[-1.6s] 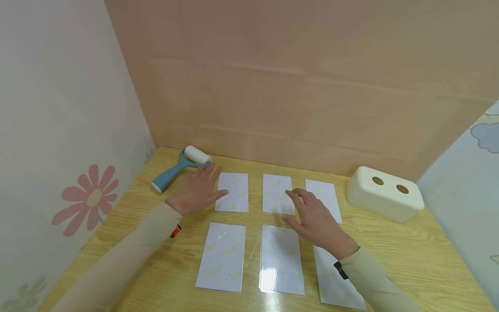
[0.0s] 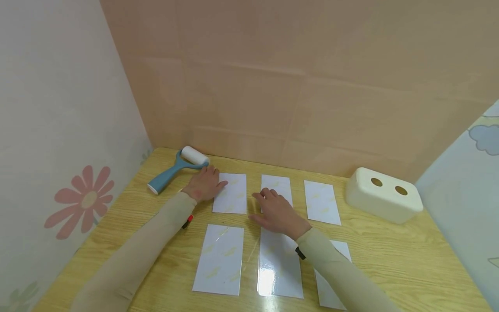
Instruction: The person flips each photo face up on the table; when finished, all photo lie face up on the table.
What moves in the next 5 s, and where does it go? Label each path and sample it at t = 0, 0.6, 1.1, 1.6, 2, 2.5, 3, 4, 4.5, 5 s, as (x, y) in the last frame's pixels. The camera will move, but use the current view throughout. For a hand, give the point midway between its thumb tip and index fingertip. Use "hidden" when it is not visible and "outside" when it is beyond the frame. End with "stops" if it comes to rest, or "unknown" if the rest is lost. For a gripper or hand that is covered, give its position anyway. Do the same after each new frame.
photo of a man in a dark suit: (230, 193) (230, 193) (230, 193) (231, 194) (231, 191) (234, 189) (240, 185) (245, 184) (245, 175) (241, 178)
left hand: (223, 179) (222, 179) (222, 179) (220, 176) (222, 171) (225, 162) (235, 164) (243, 176) (233, 168) (227, 171)
right hand: (255, 208) (250, 206) (249, 207) (249, 207) (249, 208) (243, 202) (242, 191) (254, 178) (263, 172) (259, 178)

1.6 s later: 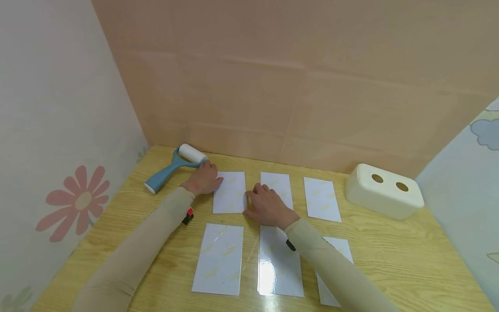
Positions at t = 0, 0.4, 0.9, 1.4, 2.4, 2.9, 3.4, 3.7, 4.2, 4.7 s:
photo of a man in a dark suit: (230, 192) (231, 190) (233, 188) (239, 183) (244, 182) (245, 174) (240, 176) (238, 180) (235, 185) (233, 190)
left hand: (219, 174) (221, 170) (223, 160) (234, 162) (242, 175) (232, 167) (225, 169) (224, 170) (225, 180) (220, 186)
right hand: (248, 206) (248, 207) (243, 201) (241, 190) (253, 176) (263, 170) (259, 176) (258, 180) (254, 186) (251, 192)

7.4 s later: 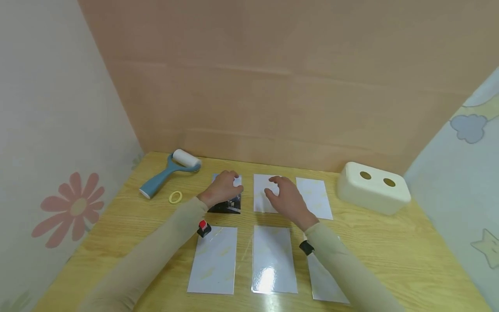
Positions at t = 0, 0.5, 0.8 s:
left hand: (242, 184) (250, 184) (253, 182)
right hand: (271, 186) (283, 190) (289, 194)

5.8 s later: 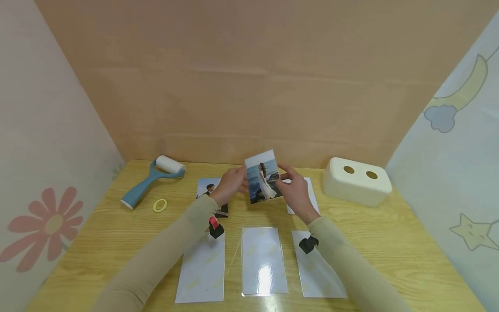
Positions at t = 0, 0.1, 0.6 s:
photo of a woman in a white dress by the sea: (264, 177) (263, 178) (260, 186)
left hand: (250, 175) (249, 175) (247, 184)

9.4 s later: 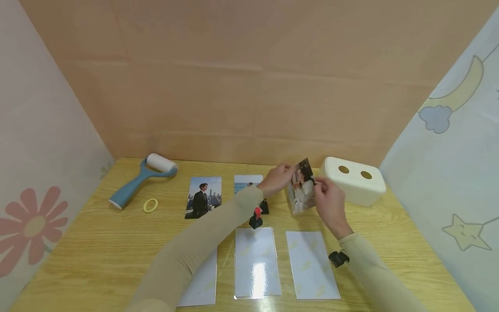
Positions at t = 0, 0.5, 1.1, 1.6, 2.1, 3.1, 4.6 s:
photo of a woman in a white sweater: (302, 186) (303, 183) (299, 189) (298, 195) (297, 195) stops
left hand: (299, 168) (290, 177) (287, 180) (287, 186) (287, 189) (282, 186) (245, 203)
right hand: (322, 182) (329, 182) (322, 190) (317, 196) (315, 195) (312, 195) (287, 200)

